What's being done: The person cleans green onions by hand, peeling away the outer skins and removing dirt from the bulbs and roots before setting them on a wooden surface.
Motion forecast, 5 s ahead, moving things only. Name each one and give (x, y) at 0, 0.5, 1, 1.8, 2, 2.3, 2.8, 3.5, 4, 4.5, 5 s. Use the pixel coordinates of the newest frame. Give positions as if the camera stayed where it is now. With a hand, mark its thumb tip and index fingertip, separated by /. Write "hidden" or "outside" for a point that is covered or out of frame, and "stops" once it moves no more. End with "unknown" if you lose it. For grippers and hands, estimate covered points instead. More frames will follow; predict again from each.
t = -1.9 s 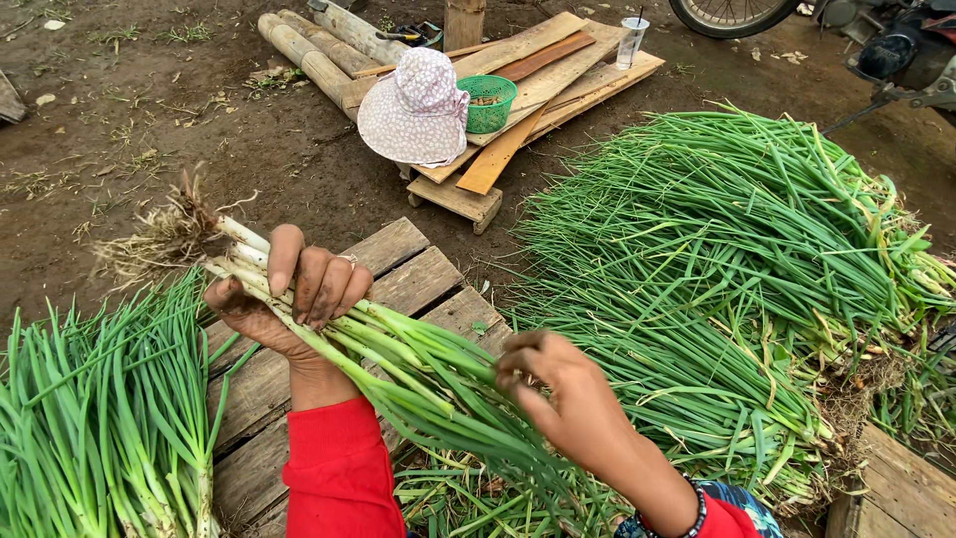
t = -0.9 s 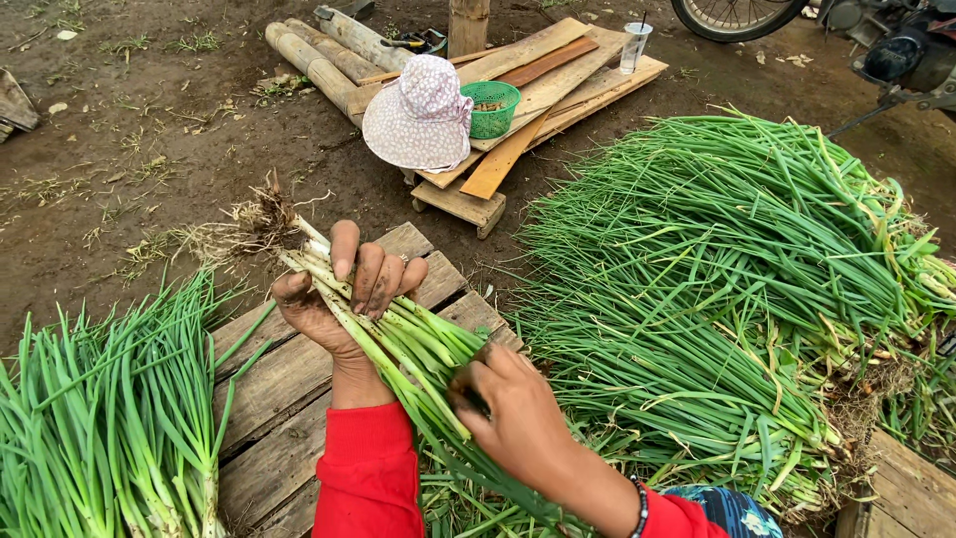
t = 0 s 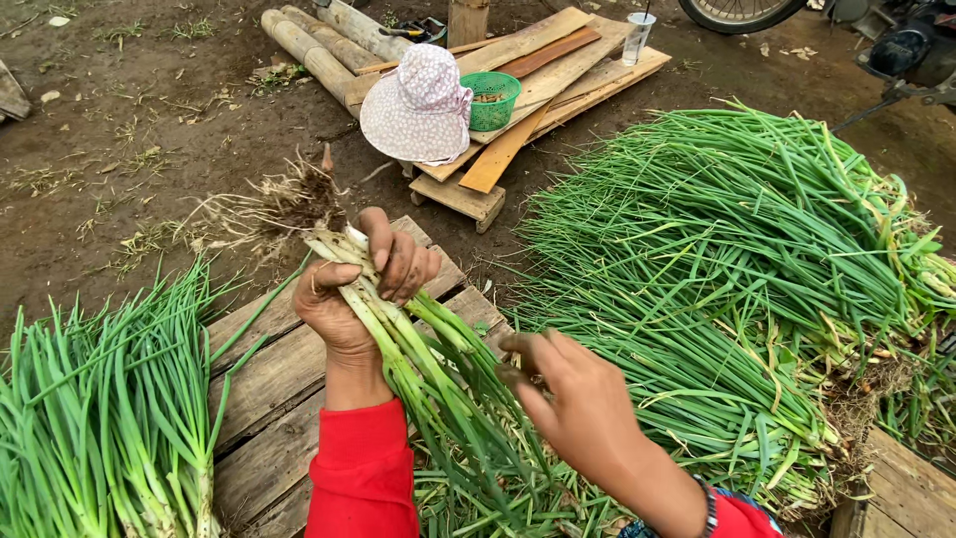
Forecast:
green onion bunch with white stalks: (411, 341) (421, 341) (410, 335) (426, 331) (398, 331) (428, 321) (399, 322) (392, 329) (438, 289) (443, 269) (392, 259)
left hand: (355, 276)/(375, 268) (379, 271)/(398, 263) (348, 267)/(369, 249) (393, 260)/(412, 218) (340, 265)/(356, 247) (396, 261)/(407, 238) (341, 291)/(350, 242) (329, 286)/(334, 253) (449, 234)/(432, 209) (456, 221)/(457, 195) (370, 203)/(391, 207)
right hand: (503, 380)/(504, 361) (488, 356)/(490, 352) (529, 469)/(555, 448) (477, 403)/(477, 394) (545, 501)/(517, 487) (524, 393)/(501, 316) (518, 406)/(491, 377) (503, 372)/(499, 365) (471, 378)/(516, 275) (431, 310)/(431, 288) (504, 338)/(504, 327)

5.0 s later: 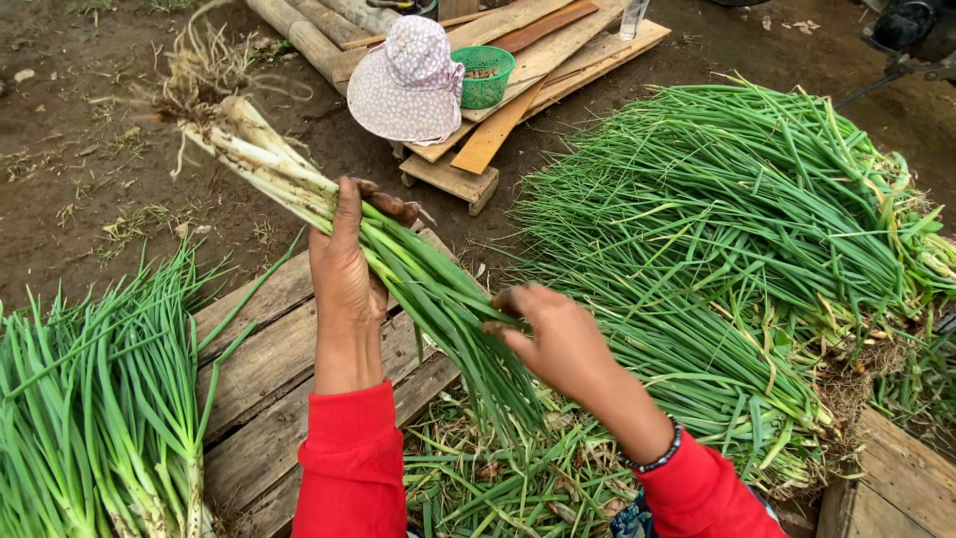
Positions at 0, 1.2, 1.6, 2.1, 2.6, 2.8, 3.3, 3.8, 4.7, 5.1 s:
green onion bunch with white stalks: (376, 242) (321, 248) (318, 252) (313, 268) (315, 271) (314, 272) (304, 273) (288, 278) (283, 275) (251, 286)
left hand: (350, 183)/(373, 187) (261, 195)/(289, 205) (278, 192)/(290, 203) (264, 202)/(267, 205) (258, 200)/(263, 201) (254, 202)/(260, 204) (224, 219)/(235, 231) (220, 219)/(232, 227) (196, 221)/(193, 231) (164, 237)/(151, 239)
right hand: (496, 323)/(497, 311) (603, 237)/(584, 258) (475, 360)/(473, 346) (489, 359)/(487, 348) (465, 359)/(466, 344) (494, 337)/(494, 339) (471, 389)/(478, 372) (554, 357)/(545, 363) (448, 364)/(445, 352) (506, 426)/(485, 435)

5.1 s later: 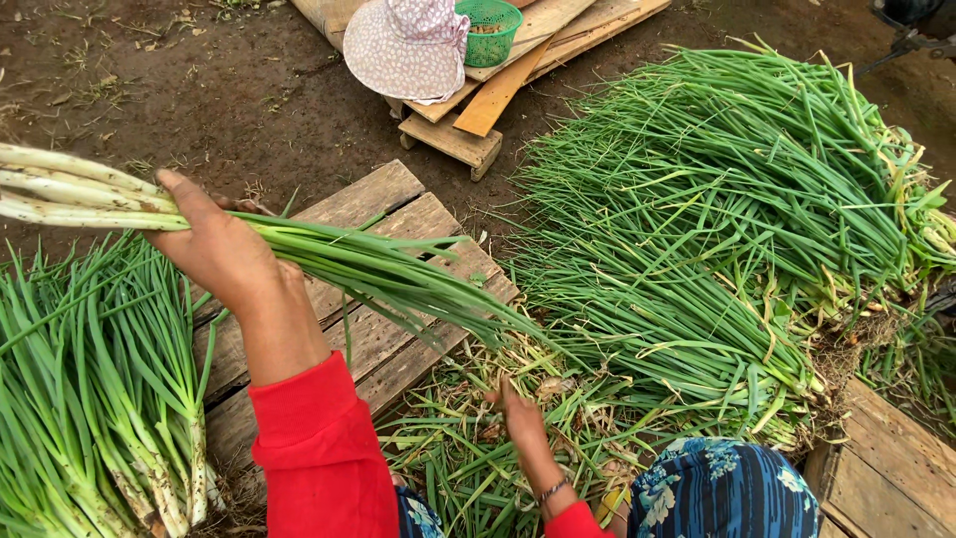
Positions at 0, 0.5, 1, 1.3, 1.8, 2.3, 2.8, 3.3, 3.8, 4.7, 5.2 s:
green onion bunch with white stalks: (254, 236) (247, 242) (236, 243) (222, 243) (248, 243) (226, 245) (261, 253) (369, 233) (395, 210) (285, 287) hidden
left hand: (161, 177)/(144, 181) (134, 187)/(119, 186) (138, 183)/(130, 184) (116, 188)/(111, 187) (145, 203)/(143, 204) (114, 204)/(114, 207) (143, 197)/(147, 209) (305, 172)/(272, 185) (387, 163)/(351, 149) (298, 292)/(312, 291) unknown
right hand: (508, 387)/(487, 395) (524, 406)/(514, 375) (460, 352)/(449, 331) (457, 375)/(447, 375) (570, 366)/(567, 368) (567, 352)/(568, 346) (614, 352)/(610, 353) (428, 291)/(413, 288) (502, 326)/(519, 221) (387, 463)/(375, 356) (732, 374)/(745, 380)

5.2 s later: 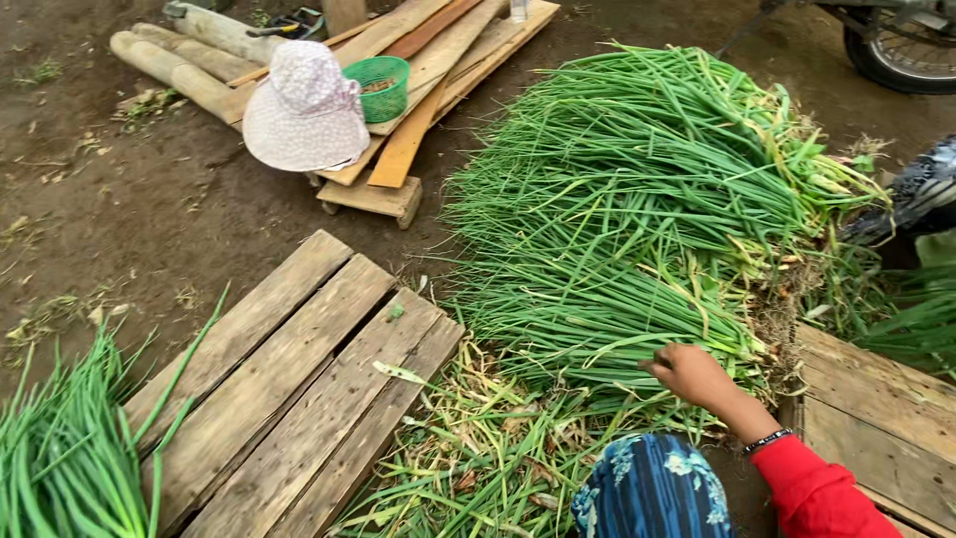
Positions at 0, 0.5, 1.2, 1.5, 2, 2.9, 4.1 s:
green onion bunch with muddy brown bulbs: hidden (653, 367) (720, 250) (706, 166) (440, 326) (430, 339) (484, 271)
right hand: (645, 366)/(660, 368) (701, 392)/(722, 370) (849, 257)/(859, 228) (851, 78)/(923, 46) (491, 187)/(481, 149) (458, 250)/(451, 235) (487, 232)/(499, 206)

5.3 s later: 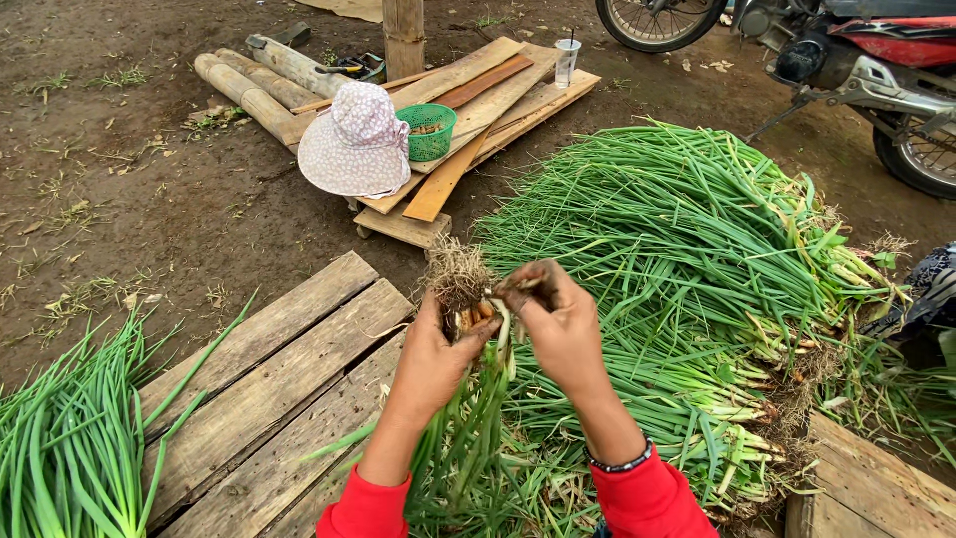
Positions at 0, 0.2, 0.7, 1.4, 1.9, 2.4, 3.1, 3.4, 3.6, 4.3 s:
green onion bunch with muddy brown bulbs: (481, 381) (476, 395) (425, 373) (420, 391) (443, 398) (465, 398) (418, 372) (418, 384) stops
left hand: (515, 319)/(445, 280) (511, 338)/(476, 288) (409, 286)/(382, 260) (423, 292)/(397, 267) (455, 308)/(449, 292) (474, 321)/(454, 304) (429, 281)/(403, 272) (439, 273)/(389, 276) (421, 264)/(370, 278) (404, 277)/(373, 299)
right hand: (506, 292)/(510, 291) (523, 275)/(537, 281) (542, 322)/(536, 302) (458, 355)/(465, 337) (508, 343)/(481, 349) (508, 329)/(489, 337) (553, 319)/(562, 325) (462, 336)/(456, 303) (450, 336)/(447, 320) (458, 333)/(443, 328)

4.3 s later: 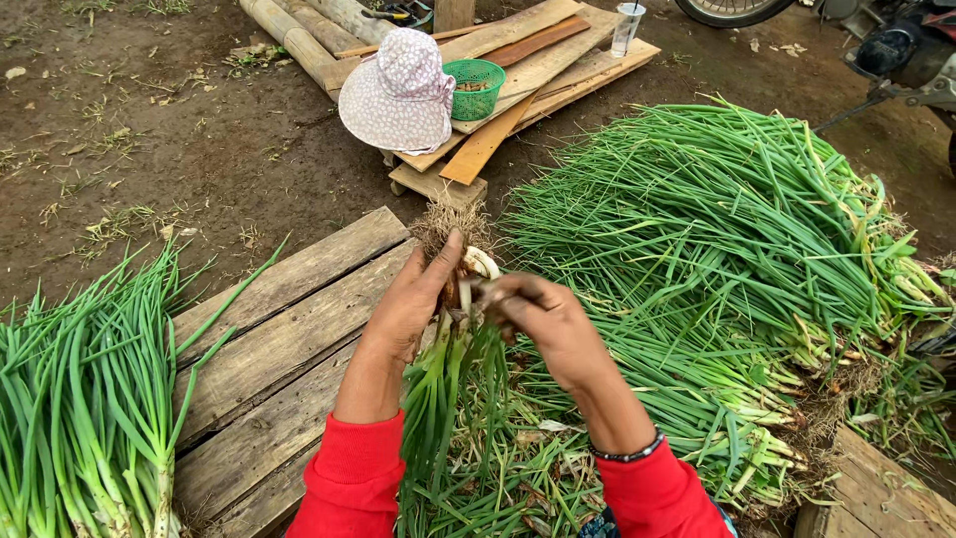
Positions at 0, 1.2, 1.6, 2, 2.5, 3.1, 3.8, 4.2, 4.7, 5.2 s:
green onion bunch with muddy brown bulbs: (453, 351) (458, 340) (465, 339) (478, 359) (466, 361) (465, 342) (462, 348) (480, 360) (466, 352) (472, 358)
left hand: (460, 236)/(416, 257) (487, 261)/(474, 234) (500, 231)/(474, 215) (485, 231)/(451, 258) (470, 215)/(432, 256) (446, 224)/(441, 278) (494, 257)/(432, 235) (477, 242)/(454, 268) (457, 241)/(396, 271) (494, 234)/(432, 256)
right hand: (503, 302)/(489, 295) (531, 298)/(535, 310) (486, 310)/(502, 274) (491, 277)/(494, 265) (475, 313)/(462, 306) (502, 285)/(497, 273) (509, 292)/(501, 287) (555, 269)/(558, 283) (492, 408)/(473, 355) (472, 304)/(465, 296)

